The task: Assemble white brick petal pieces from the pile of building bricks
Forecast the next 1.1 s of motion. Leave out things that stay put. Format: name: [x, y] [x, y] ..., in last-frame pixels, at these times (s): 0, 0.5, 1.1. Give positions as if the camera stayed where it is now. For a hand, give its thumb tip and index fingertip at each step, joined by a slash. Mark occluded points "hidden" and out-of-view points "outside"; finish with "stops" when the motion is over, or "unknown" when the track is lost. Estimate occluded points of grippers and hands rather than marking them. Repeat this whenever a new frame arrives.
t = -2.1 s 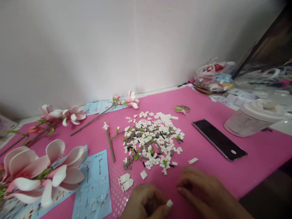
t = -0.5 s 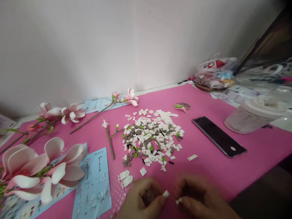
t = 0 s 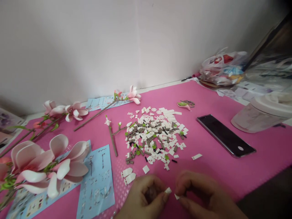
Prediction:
right hand: [179, 193]/[179, 199] [174, 191]/[175, 200] [174, 191]/[173, 196]

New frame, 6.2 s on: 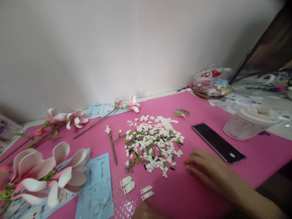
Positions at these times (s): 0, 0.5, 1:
right hand: [188, 165]/[187, 168] [168, 150]/[170, 156] [152, 177]/[151, 177]

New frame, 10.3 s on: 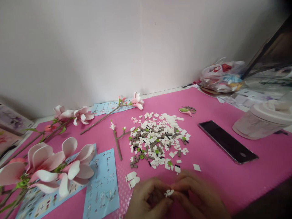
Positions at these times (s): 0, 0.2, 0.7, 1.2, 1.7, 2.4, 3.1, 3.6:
white brick petal base plate: [169, 193] [168, 192] [169, 195] [169, 196] [170, 198] [170, 200] [170, 200] [169, 197]
left hand: [172, 199]/[170, 194] [171, 197]/[167, 192] [175, 203]/[168, 198] [176, 204]/[171, 197] [183, 211]/[170, 198] [173, 205]/[171, 203] [169, 202]/[172, 202] [169, 200]/[171, 200]
right hand: [175, 190]/[174, 194] [175, 190]/[174, 194] [174, 193]/[174, 199] [176, 196]/[174, 201] [176, 198]/[175, 200] [177, 203]/[176, 206] [174, 200]/[175, 206] [173, 196]/[176, 204]

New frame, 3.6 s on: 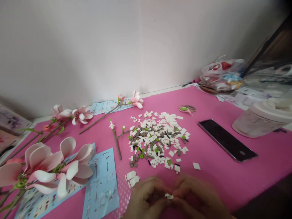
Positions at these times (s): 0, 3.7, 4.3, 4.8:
white brick petal base plate: [169, 196] hidden [188, 217] [184, 203]
small white brick: hidden hidden [187, 180] [198, 191]
right hand: [173, 195]/[176, 203] [162, 145]/[162, 151] [197, 177]/[192, 185] [199, 193]/[195, 190]

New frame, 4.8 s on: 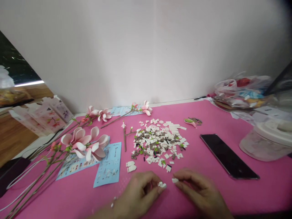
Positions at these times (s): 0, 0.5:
small white brick: [175, 180] [169, 189]
left hand: [162, 186]/[161, 191] [169, 188]/[165, 196]
right hand: [175, 181]/[173, 180] [169, 187]/[169, 190]

